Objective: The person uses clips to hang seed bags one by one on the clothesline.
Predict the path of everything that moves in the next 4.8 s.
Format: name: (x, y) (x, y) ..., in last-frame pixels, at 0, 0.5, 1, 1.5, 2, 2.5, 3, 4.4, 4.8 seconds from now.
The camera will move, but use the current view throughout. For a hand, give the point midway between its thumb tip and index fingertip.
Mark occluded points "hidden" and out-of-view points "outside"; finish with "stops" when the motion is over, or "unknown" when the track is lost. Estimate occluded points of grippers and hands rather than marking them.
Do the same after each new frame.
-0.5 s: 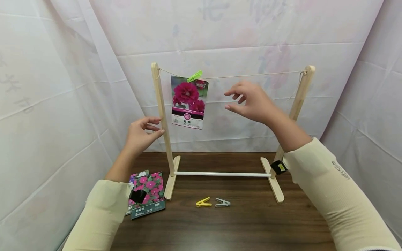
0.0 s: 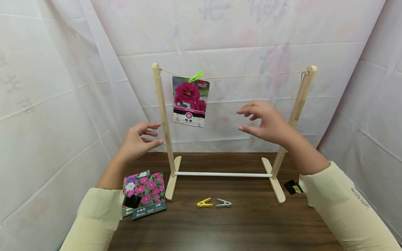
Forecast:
left hand: (156, 134) (154, 141) (149, 153) (145, 163) (143, 173) (140, 181) (139, 183) (135, 191) (134, 191)
right hand: (234, 122) (239, 139) (244, 155) (242, 169) (237, 180) (231, 190) (227, 195) (218, 199) (218, 196)

